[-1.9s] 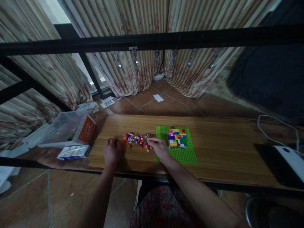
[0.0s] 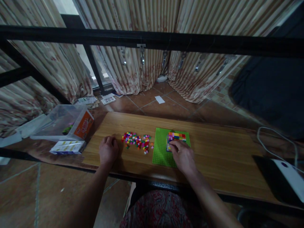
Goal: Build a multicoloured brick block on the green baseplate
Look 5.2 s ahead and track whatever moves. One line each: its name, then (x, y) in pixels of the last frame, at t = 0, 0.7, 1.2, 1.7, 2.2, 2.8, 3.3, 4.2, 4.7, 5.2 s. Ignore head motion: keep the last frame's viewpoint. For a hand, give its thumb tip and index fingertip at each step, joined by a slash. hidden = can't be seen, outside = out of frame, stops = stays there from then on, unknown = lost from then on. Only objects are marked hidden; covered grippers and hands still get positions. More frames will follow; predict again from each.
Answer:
small purple brick: hidden hidden hidden hidden hidden hidden (139, 138) (175, 143) (172, 142) (172, 143)
right hand: (171, 145)/(168, 145) (172, 146)/(169, 146) (173, 148)/(169, 146) (173, 148)/(168, 146) (155, 149)/(151, 148) (141, 138)/(138, 140) (140, 139)/(140, 141) (177, 146)/(174, 145) (174, 145)/(171, 144) (174, 145)/(173, 144)

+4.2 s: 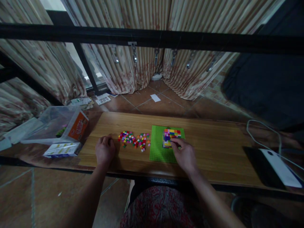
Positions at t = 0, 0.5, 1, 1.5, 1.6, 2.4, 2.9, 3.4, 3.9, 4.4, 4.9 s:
small yellow brick: hidden hidden hidden hidden hidden hidden hidden hidden hidden (131, 140) (162, 146)
right hand: (172, 143)/(169, 141) (169, 141)/(166, 140) (170, 141)/(169, 140) (170, 141)/(168, 142) (170, 140)/(168, 142) (172, 138)/(172, 140) (145, 149)/(143, 151) (132, 139)/(130, 141) (134, 139)/(129, 141) (133, 141)/(131, 142) (165, 150)/(160, 147)

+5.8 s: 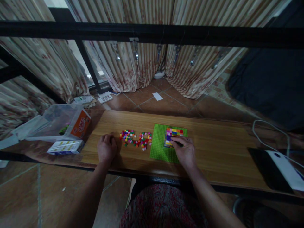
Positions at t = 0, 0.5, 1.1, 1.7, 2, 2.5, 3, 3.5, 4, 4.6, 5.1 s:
small pinkish-red brick: hidden hidden hidden hidden hidden hidden (145, 145) (178, 137) (172, 136) stops
right hand: (172, 141)/(170, 140) (174, 141)/(173, 140) (172, 139)/(173, 140) (171, 140)/(172, 141) (175, 140)/(176, 141) (149, 148)/(145, 150) (145, 147)/(144, 150) (178, 138)/(176, 138) (174, 137)/(172, 137) stops

